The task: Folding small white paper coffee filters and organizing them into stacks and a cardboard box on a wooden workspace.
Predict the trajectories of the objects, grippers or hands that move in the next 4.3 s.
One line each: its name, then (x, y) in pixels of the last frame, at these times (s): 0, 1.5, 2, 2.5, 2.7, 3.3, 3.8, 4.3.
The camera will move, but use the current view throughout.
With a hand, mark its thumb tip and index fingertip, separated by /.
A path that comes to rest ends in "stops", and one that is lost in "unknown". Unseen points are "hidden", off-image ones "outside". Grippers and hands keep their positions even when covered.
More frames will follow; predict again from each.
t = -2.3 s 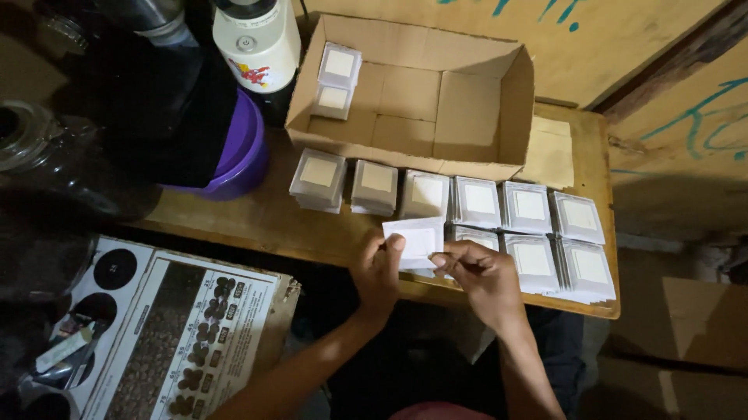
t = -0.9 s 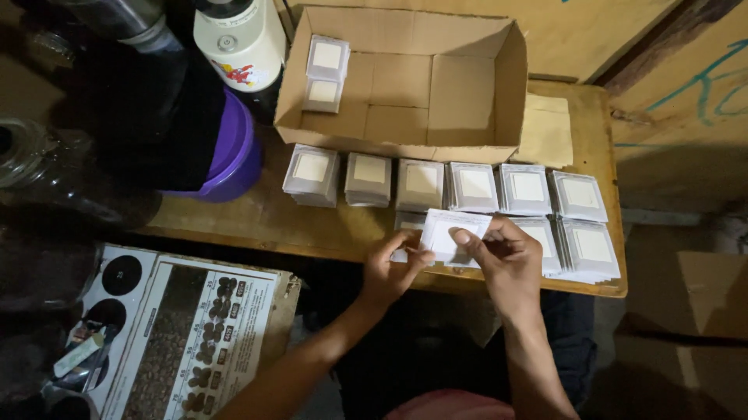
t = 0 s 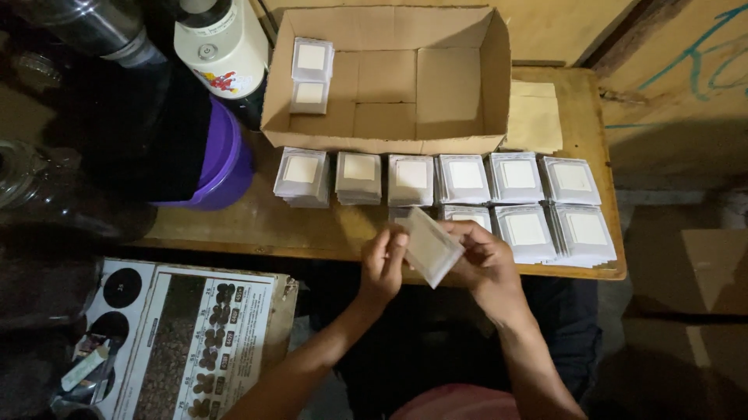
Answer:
white paper coffee filter: (429, 246) (444, 225) (428, 235) (427, 248) (427, 251) (442, 260) (428, 224) (408, 225)
left hand: (400, 235)/(408, 244) (422, 243)/(415, 261) (412, 238)/(409, 256) (404, 238)/(398, 266) (414, 238)/(403, 268) (429, 246)/(412, 267) (422, 227)/(407, 206) (416, 228)/(402, 215)
right hand: (438, 257)/(435, 228) (435, 247)/(443, 230) (457, 233)/(443, 245) (441, 237)/(434, 253) (438, 238)/(431, 246) (454, 238)/(456, 253) (441, 242)/(461, 205) (468, 241)/(476, 231)

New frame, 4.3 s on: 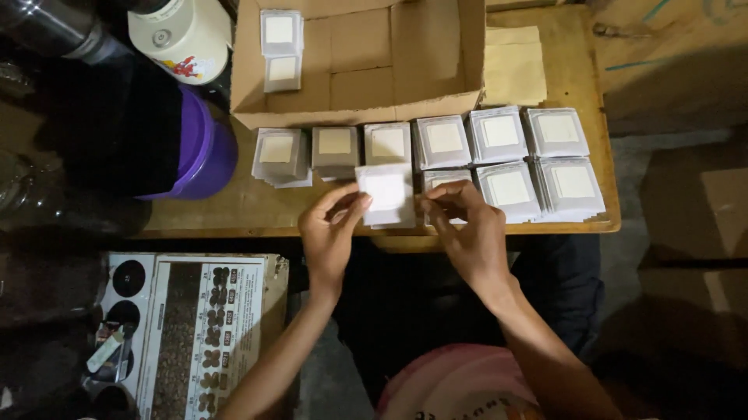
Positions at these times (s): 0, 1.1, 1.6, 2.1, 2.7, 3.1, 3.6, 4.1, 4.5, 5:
white paper coffee filter: (279, 30) (279, 30) (279, 30) (279, 30) (266, 30) (285, 16) (324, 61) (394, 174) (383, 204) (382, 208)
left hand: (372, 197)/(361, 185) (385, 204)/(373, 196) (317, 130)/(309, 127) (259, 69)/(257, 54) (248, 76)/(252, 72) (252, 69)/(247, 66) (262, 62)/(261, 62) (361, 173)/(358, 176) (358, 190)/(362, 192) (368, 199)/(355, 195)
right hand: (424, 206)/(431, 195) (467, 210)/(466, 202) (433, 145)/(420, 132) (324, 62)/(319, 54) (243, 42)/(257, 9) (284, 23)/(300, 22) (302, 86)/(306, 63) (384, 167)/(392, 172) (366, 191)/(367, 196) (358, 192)/(358, 189)

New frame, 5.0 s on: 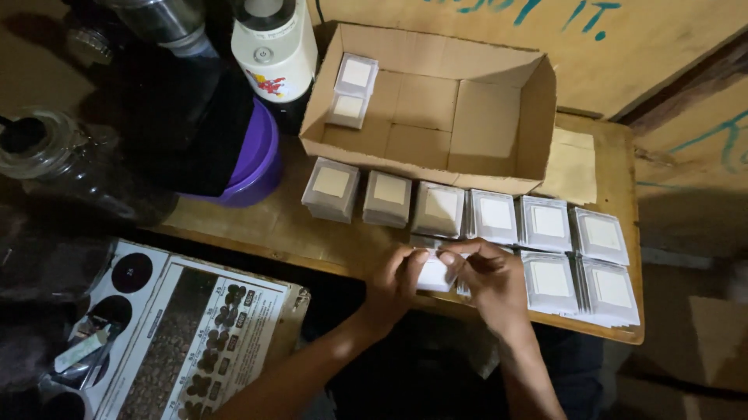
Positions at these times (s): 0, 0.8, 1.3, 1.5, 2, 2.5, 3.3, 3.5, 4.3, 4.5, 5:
white paper coffee filter: (434, 270) (452, 274) (457, 261) (462, 256) (470, 265) (454, 272) (439, 264) (434, 261) (425, 270) (425, 265) (426, 262)
left hand: (435, 262)/(422, 254) (452, 273)/(430, 270) (446, 278)/(425, 283) (444, 275)/(434, 284) (455, 286)/(443, 285) (452, 271)/(442, 273) (435, 259)/(423, 271) (433, 255)/(424, 258) (431, 258)/(428, 258) (436, 252)/(433, 252) (425, 246)/(424, 236)
right hand: (438, 256)/(438, 252) (474, 264)/(468, 268) (457, 279)/(467, 278) (451, 295)/(471, 268) (451, 299)/(467, 262) (445, 308)/(454, 268) (470, 282)/(462, 280) (460, 280)/(469, 275) (447, 323)/(455, 289) (440, 318)/(455, 279) (428, 316)/(445, 273)

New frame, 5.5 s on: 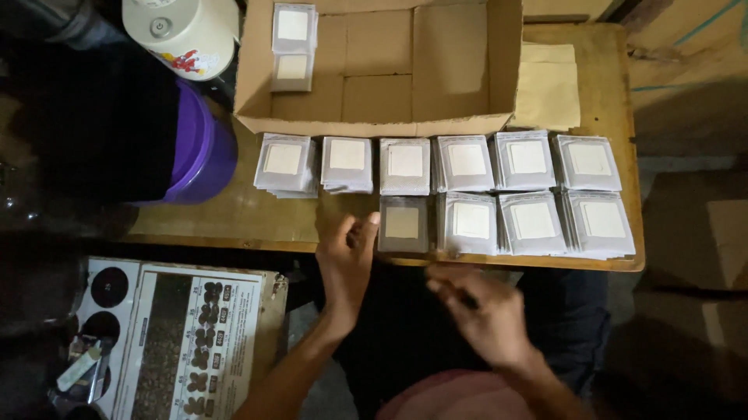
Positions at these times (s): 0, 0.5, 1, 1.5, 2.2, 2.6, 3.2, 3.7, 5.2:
white paper coffee filter: (293, 26) (293, 26) (293, 26) (293, 26) (293, 26) (290, 23) (292, 29) (292, 22) (430, 213)
left hand: (375, 218)/(368, 243) (416, 246)/(411, 228) (409, 237)/(405, 218) (270, 111)/(270, 94) (266, 41)/(259, 6) (283, 55)/(276, 31) (278, 45)/(275, 25) (289, 48)/(288, 41) (406, 220)/(398, 213)
right hand: (434, 288)/(432, 273) (466, 260)/(458, 239) (461, 275)/(456, 247) (421, 113)/(434, 142) (302, 39)/(311, 30) (283, 47)/(296, 44) (288, 40)/(300, 34) (268, 41)/(302, 40) (435, 218)/(440, 215)

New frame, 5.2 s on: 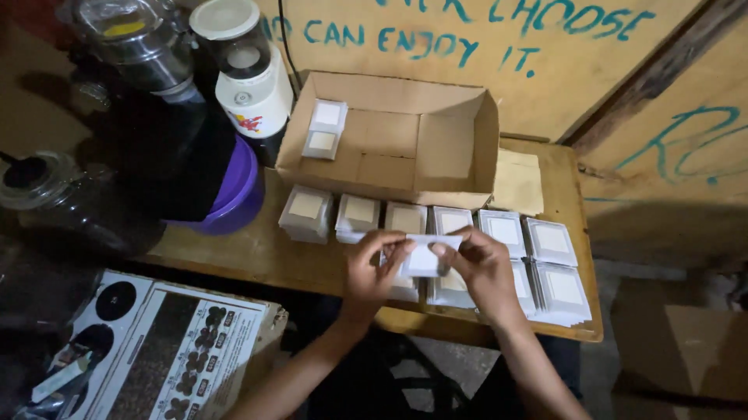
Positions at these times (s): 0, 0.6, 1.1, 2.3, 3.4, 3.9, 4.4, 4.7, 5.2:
white paper coffee filter: (428, 254) (414, 317) (414, 312) (401, 332) (421, 308) (413, 302) (402, 293) stops
left hand: (414, 246)/(408, 241) (400, 301)/(402, 302) (407, 296)/(400, 303) (427, 323)/(425, 327) (419, 305)/(396, 313) (412, 299)/(395, 303) (394, 288)/(382, 297) (390, 288)/(380, 296) (398, 292)/(382, 302)
right hand: (435, 250)/(438, 249) (420, 307)/(414, 294) (413, 299)/(415, 293) (412, 329)/(417, 292) (427, 298)/(429, 296) (430, 296)/(425, 306) (399, 307)/(405, 303) (385, 317)/(393, 309) (427, 296)/(416, 309)

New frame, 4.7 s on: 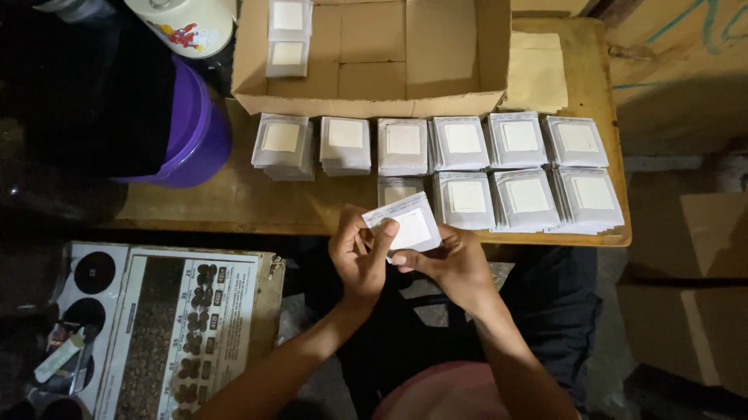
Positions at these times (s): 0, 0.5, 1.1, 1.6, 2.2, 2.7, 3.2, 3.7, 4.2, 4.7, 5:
white paper coffee filter: (403, 225) (404, 225) (459, 226) (433, 213) (400, 202) (398, 205) stops
left hand: (392, 221)/(381, 232) (402, 225)/(384, 239) (451, 268)/(436, 264) (415, 228)/(405, 229) (380, 196)/(363, 184) (379, 199)/(366, 196) (375, 197)/(371, 192) (373, 202)/(370, 194) (367, 197)/(367, 192) (319, 140)/(314, 131) (272, 47)/(274, 34)
right hand: (390, 255)/(398, 244) (439, 226)/(426, 242) (496, 215)/(475, 225) (447, 216)/(453, 216) (424, 198)/(429, 186) (423, 203)/(421, 195) (393, 240)/(384, 217) (408, 227)/(390, 224) (394, 237)/(389, 222) (405, 129)/(402, 116) (361, 61)/(359, 61)

